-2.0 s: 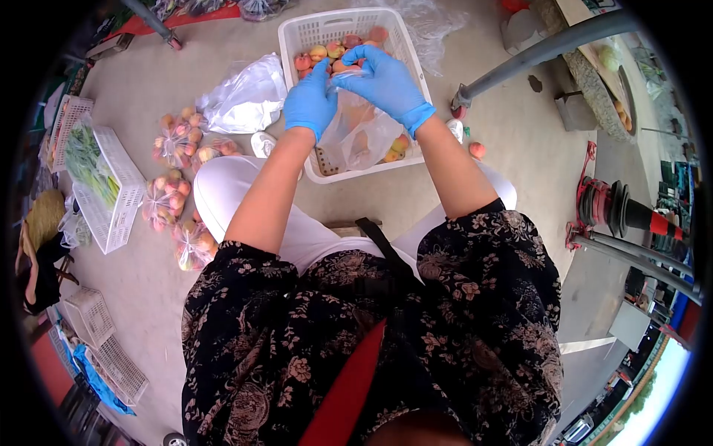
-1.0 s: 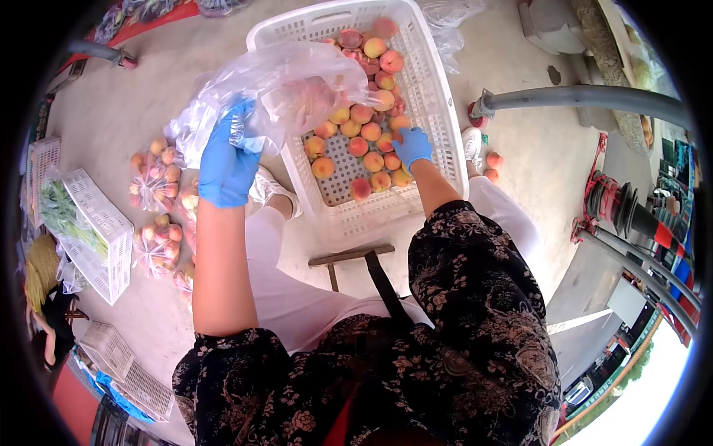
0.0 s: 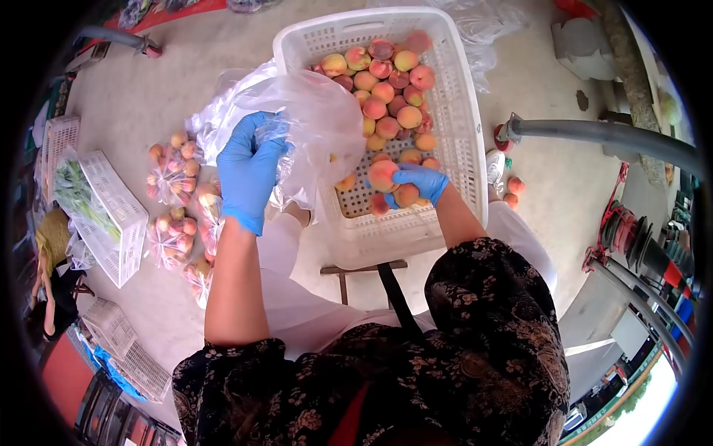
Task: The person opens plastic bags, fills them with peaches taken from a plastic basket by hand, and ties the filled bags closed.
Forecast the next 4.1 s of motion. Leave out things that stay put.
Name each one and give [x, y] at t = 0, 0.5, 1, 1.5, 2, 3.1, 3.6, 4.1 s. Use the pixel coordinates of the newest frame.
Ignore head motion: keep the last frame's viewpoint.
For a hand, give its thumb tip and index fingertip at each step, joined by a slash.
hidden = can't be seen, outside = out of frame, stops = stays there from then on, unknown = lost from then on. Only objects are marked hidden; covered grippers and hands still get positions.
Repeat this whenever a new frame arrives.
clear plastic bag: [312, 134] [372, 197] [355, 199] [348, 199] [349, 204] [335, 177] [340, 183] [341, 186]
pair of red-orange peaches: [392, 182] [409, 149] hidden hidden hidden hidden hidden hidden
pair of red-yellow peaches: hidden hidden hidden hidden hidden [385, 193] [343, 198] hidden
left hand: [282, 132]/[279, 117] [317, 240]/[303, 235] [294, 198]/[298, 190] [311, 189]/[317, 185] [323, 196]/[323, 191] [318, 191]/[314, 193] [315, 187]/[313, 186] [305, 183]/[304, 183]
right hand: [387, 175]/[378, 182] [393, 150]/[394, 148] [379, 185]/[383, 188] [380, 141]/[393, 114] [350, 207]/[341, 203] [389, 165]/[363, 177] [338, 184]/[337, 177] [367, 193]/[390, 175]

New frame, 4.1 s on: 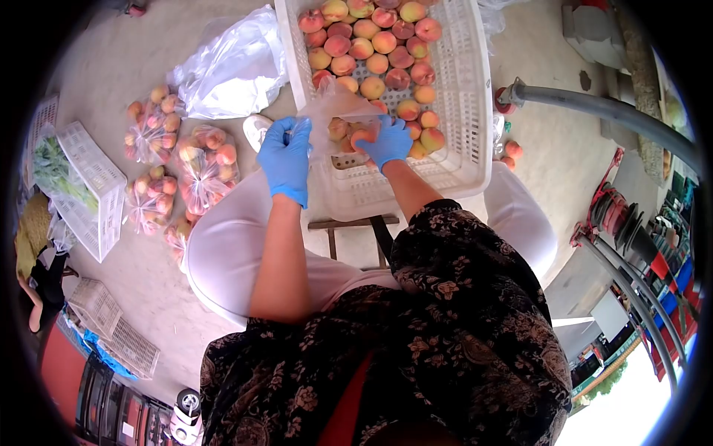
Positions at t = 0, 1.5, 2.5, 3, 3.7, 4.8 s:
clear plastic bag: [343, 125] [374, 123] [364, 83] [377, 93] [316, 106] [351, 94]
yellow peach: [412, 11] [412, 11] [414, 8] [360, 123] hidden hidden
left hand: [303, 121]/[301, 122] [305, 131]/[309, 133] [313, 125]/[330, 120] [322, 130]/[336, 120] [313, 138]/[329, 134] [307, 137]/[326, 134]
right hand: [364, 141]/[389, 124] [441, 115]/[438, 108] [395, 8]/[424, 15] [372, 125]/[359, 118] [308, 18]/[320, 4] [348, 8]/outside

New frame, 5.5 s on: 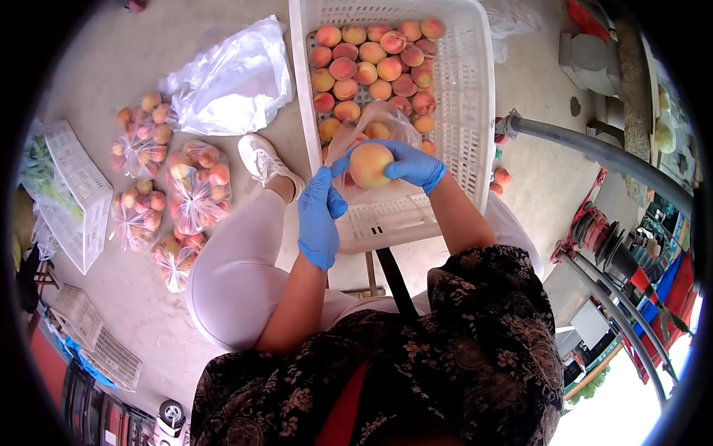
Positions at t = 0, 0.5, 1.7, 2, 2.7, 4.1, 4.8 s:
clear plastic bag: [377, 143] [385, 164] [389, 137] [399, 152] [382, 157] [364, 128] [406, 173]
handful of yellow-orange peaches: hidden hidden [404, 68] [435, 102] [395, 161] hidden hidden
left hand: [324, 170]/[342, 166] [313, 174]/[329, 169] [334, 163]/[345, 160] [330, 161]/[344, 154] [324, 167]/[339, 158] [316, 167]/[330, 162] [338, 164]/[351, 158]
right hand: [384, 164]/[362, 139] [429, 174]/[433, 162] [392, 81]/[400, 57] [453, 101]/[419, 97] [397, 152]/[397, 138] [359, 83]/[381, 57] [383, 187]/[375, 158]

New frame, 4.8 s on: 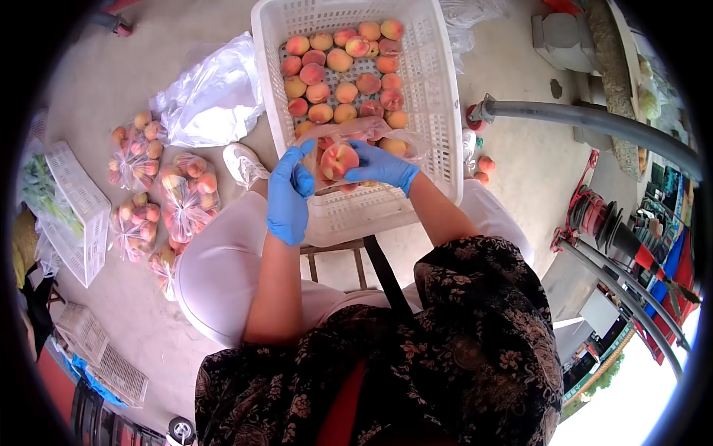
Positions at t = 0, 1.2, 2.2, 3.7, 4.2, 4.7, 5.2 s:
clear plastic bag: [362, 154] [349, 162] [393, 150] [345, 154] [337, 146] [371, 151] [398, 132]
left hand: [294, 151]/[311, 147] [291, 155]/[302, 147] [340, 148]/[346, 139] [301, 165]/[315, 158] [286, 155]/[302, 149] [304, 144]/[316, 139] [336, 121]/[340, 119]
right hand: [348, 174]/[341, 149] [376, 165]/[373, 138] [487, 164]/[496, 162] [349, 132]/[347, 140] [345, 155]/[344, 149] [368, 173]/[366, 152] [477, 159]/[480, 149]

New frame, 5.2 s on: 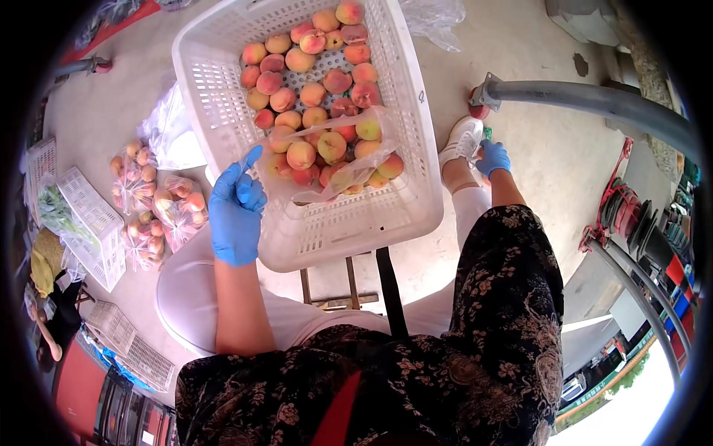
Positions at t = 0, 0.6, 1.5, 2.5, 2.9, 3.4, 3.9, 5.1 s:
clear plastic bag: [329, 154] [301, 164] [248, 152] [294, 191] [291, 212] [260, 170] [258, 135] [226, 161]
left hand: [237, 166]/[257, 152] [232, 186]/[252, 172] [216, 203]/[238, 189] [214, 205]/[243, 190] [201, 215]/[231, 199] [144, 191]/[189, 178] [178, 158]/[212, 151] [178, 147]/[202, 145]
right hand: [481, 155]/[486, 143] [410, 123]/[431, 120] [327, 95]/[334, 76] [355, 157]/[374, 126] [385, 148]/[373, 160] [390, 46]/[366, 65] [344, 154]/[349, 143] [277, 112]/[272, 87]

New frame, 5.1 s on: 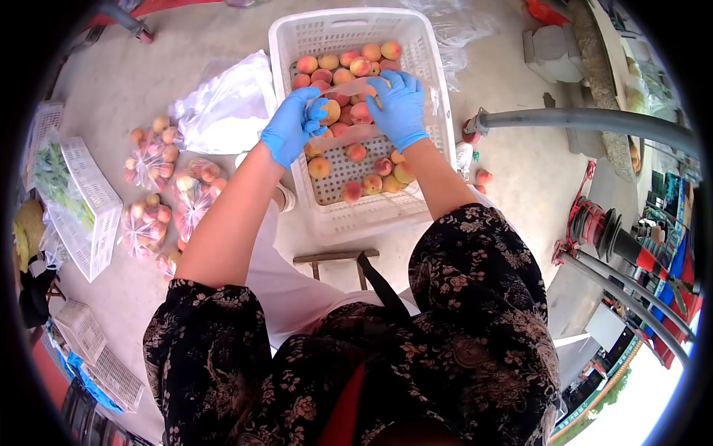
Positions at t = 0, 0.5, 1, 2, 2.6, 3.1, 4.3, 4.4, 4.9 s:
clear plastic bag: [348, 111] [373, 116] [384, 118] [370, 120] [369, 115] [366, 113] [366, 114] [363, 110] [403, 137]
left hand: [316, 87]/[326, 97] [304, 67]/[325, 68] [344, 97]/[353, 91] [331, 118]/[326, 115] [320, 107]/[317, 111] [341, 108]/[338, 91] [353, 105]/[361, 114] [376, 110]/[380, 118] [389, 92]/[394, 101]
right hand: [372, 98]/[376, 80] [458, 87]/[448, 96] [433, 112]/[419, 99] [409, 126]/[411, 131] [411, 119]/[414, 125] [402, 109]/[396, 102] [396, 109]/[393, 117] [380, 122]/[379, 123] [431, 193]/[434, 176]

